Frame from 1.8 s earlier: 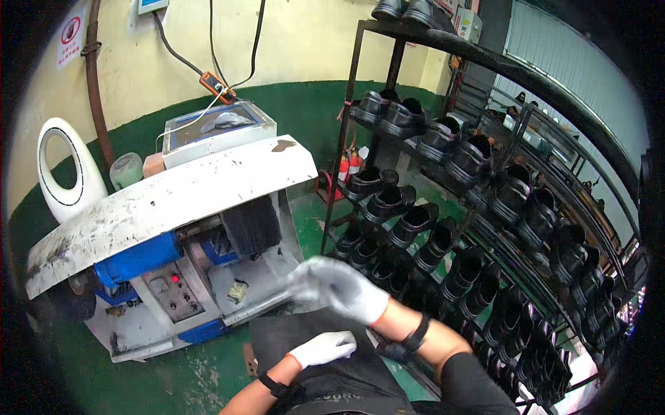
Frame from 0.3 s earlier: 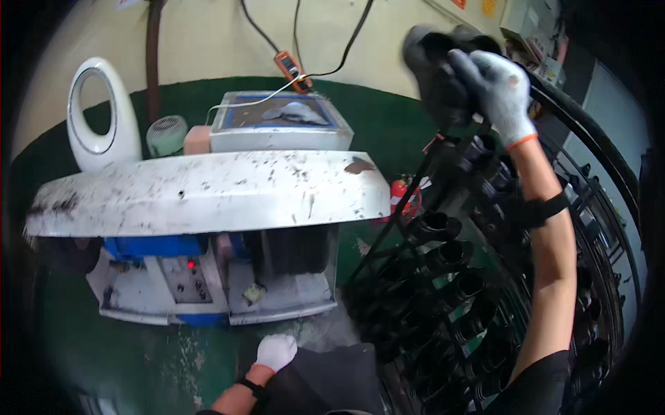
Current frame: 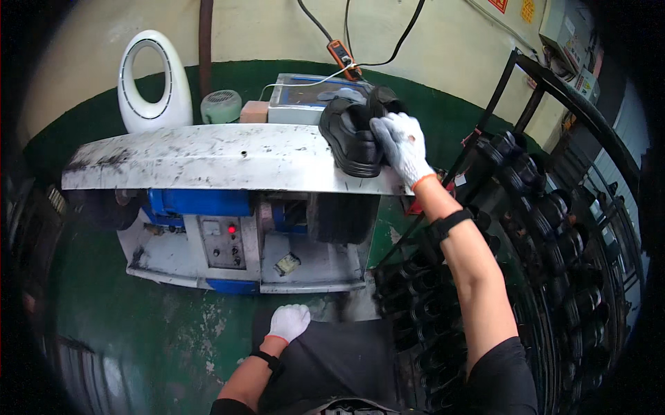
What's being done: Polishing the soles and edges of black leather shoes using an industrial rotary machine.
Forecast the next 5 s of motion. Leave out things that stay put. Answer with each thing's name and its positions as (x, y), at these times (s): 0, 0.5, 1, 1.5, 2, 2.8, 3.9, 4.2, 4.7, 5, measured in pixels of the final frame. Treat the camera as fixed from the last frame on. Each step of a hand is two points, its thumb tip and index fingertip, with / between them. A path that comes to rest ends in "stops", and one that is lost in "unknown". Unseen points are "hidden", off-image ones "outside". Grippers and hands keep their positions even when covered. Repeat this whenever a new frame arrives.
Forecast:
black leather slip-on shoe: (350, 137) (317, 262) (320, 327) (323, 323) (386, 344) (398, 348) (398, 349) (395, 347) stops
black leather slip-on shoe: (387, 107) (379, 139) stops
left hand: (307, 313)/(302, 316) (296, 303)/(308, 303) (294, 315)/(323, 314) (301, 316)/(318, 313) (231, 275)/(234, 273) (217, 255)/(209, 258) stops
right hand: (372, 127)/(377, 131) (325, 305)/(342, 302) (311, 384)/(320, 378) (347, 314)/(323, 309) (410, 329)/(391, 322) (415, 341)/(404, 337) stops

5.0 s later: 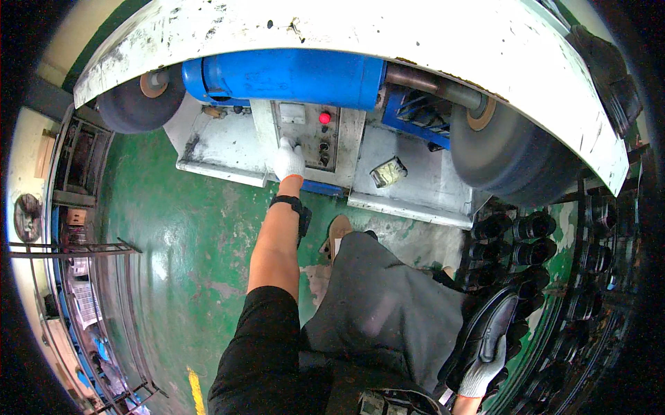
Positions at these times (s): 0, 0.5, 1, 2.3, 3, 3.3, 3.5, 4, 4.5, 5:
black leather slip-on shoe: (483, 336) (483, 333) (482, 335) (483, 334) (481, 334) (479, 332) (479, 331) (455, 280) (446, 234) (445, 225)
left hand: (297, 148)/(291, 144) (299, 150)/(291, 141) (297, 149)/(287, 143) (298, 147)/(287, 146) (295, 147)/(285, 146) (287, 146)/(278, 144) (299, 152)/(288, 143) (435, 243)/(457, 241) (426, 180)/(454, 189) (429, 149)/(446, 163)
right hand: (506, 338)/(496, 324) (504, 336)/(497, 323) (504, 336)/(496, 322) (504, 337)/(496, 324) (502, 337)/(495, 325) (499, 335)/(493, 323) (497, 334)/(495, 322) (493, 286)/(467, 267) (482, 211)/(470, 196) (470, 199)/(473, 179)

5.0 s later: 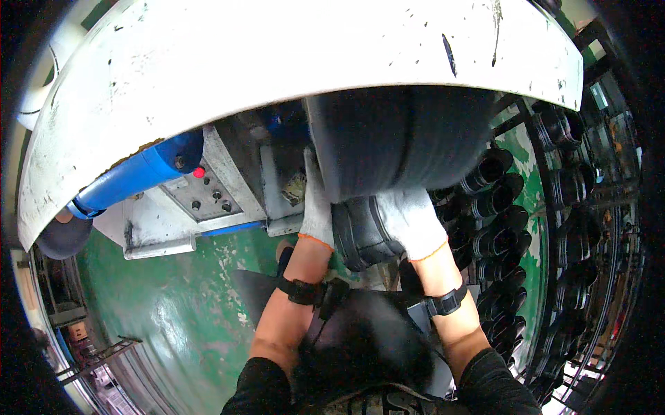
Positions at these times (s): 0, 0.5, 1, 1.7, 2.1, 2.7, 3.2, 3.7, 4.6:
black leather slip-on shoe: (362, 228) (342, 215) (343, 233) (337, 223) (363, 208) (299, 183) (363, 227) (399, 219) (383, 200)
left hand: (309, 155)/(342, 156) (302, 148)/(328, 142) (296, 153)/(320, 154) (381, 201)/(387, 165) (377, 179)/(388, 153) (265, 154)/(286, 132) (305, 164)/(327, 149) (356, 163)/(385, 146) (338, 169)/(370, 157)
right hand: (378, 188)/(374, 164) (372, 172)/(368, 148) (370, 184)/(367, 157) (380, 163)/(376, 138) (412, 185)/(409, 169) (344, 195)/(344, 167) (373, 174)/(378, 143) (428, 177)/(427, 180) (443, 183)/(415, 159)

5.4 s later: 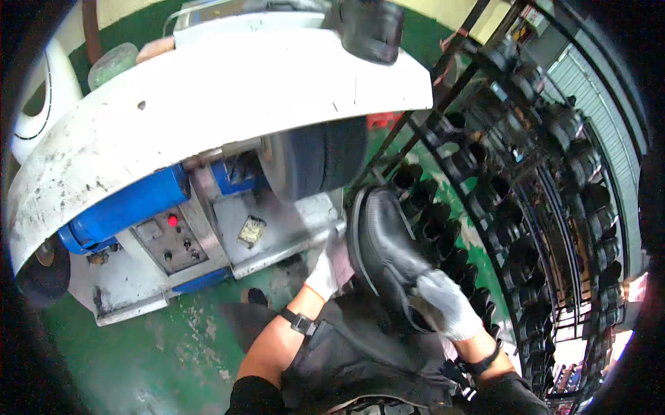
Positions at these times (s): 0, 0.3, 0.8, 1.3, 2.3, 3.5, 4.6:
black leather slip-on shoe: (387, 254) (399, 81) (247, 38) stops
black leather slip-on shoe: (369, 29) (367, 28) (365, 25) (367, 261) (311, 246) (300, 254) (320, 229)
left hand: (333, 227)/(362, 222) (348, 229)/(368, 226) (337, 223)/(355, 217) (320, 234)/(361, 224) (266, 197)/(293, 188) (260, 201)/(274, 202) (293, 203)/(308, 194)
right hand: (413, 297)/(414, 292) (450, 27)/(406, 33) (361, 19)/(372, 17) (373, 309)/(375, 286) (311, 231)/(313, 222) (312, 212)/(309, 202) (357, 191)/(348, 182)

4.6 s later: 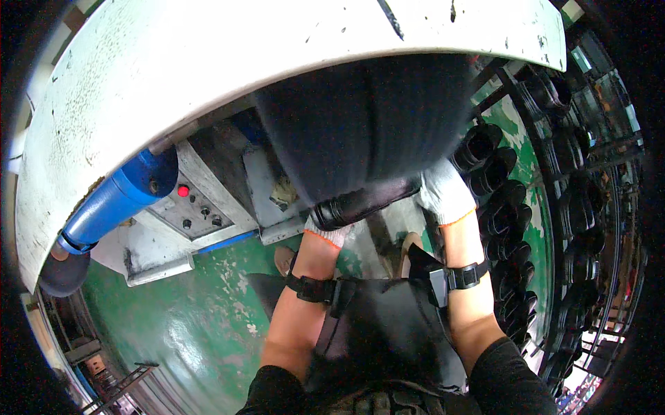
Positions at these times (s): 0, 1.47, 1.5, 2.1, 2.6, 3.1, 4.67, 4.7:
black leather slip-on shoe: (362, 202) (266, 181) (264, 182) (316, 197) (392, 193) (345, 196) hidden hidden
left hand: (327, 165)/(349, 152) (214, 168)/(239, 140) (210, 170)/(236, 141) (254, 158)/(276, 136) (329, 152)/(355, 132) (281, 167)/(301, 147) (353, 193)/(389, 180) (353, 192)/(388, 180)
right hand: (416, 159)/(405, 144) (313, 197)/(307, 159) (310, 196)/(303, 157) (354, 175)/(350, 143) (410, 151)/(407, 138) (361, 164)/(368, 126) unknown

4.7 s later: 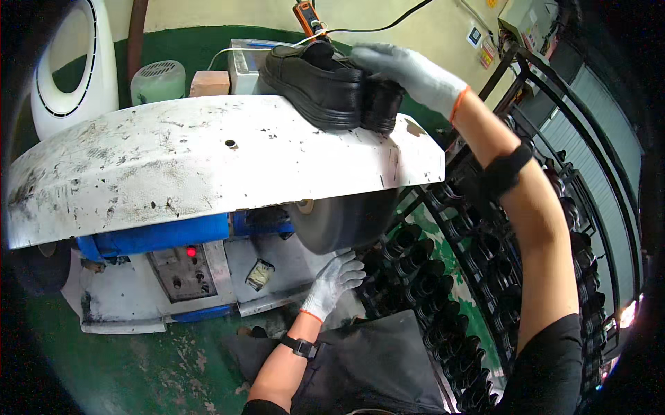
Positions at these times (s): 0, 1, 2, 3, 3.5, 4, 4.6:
black leather slip-on shoe: (315, 86) (590, 79) (568, 112) hidden hidden hidden hidden
black leather slip-on shoe: (380, 102) (605, 104) (589, 126) hidden hidden hidden hidden
black perforated leather shoe: hidden (511, 129) (493, 162) (364, 310) (335, 294) (324, 283) (314, 267)
left hand: (336, 259)/(352, 256) (344, 271)/(354, 273) (356, 280)/(363, 282) (335, 283)/(357, 282) (289, 263)/(316, 256) (285, 236)/(303, 233) (281, 238)/(304, 228)
right hand: (361, 60)/(350, 52) (591, 58)/(597, 72) (454, 197)/(471, 200) (362, 356)/(364, 347) (352, 262)/(333, 260) (331, 262)/(325, 248) (333, 261)/(327, 244)

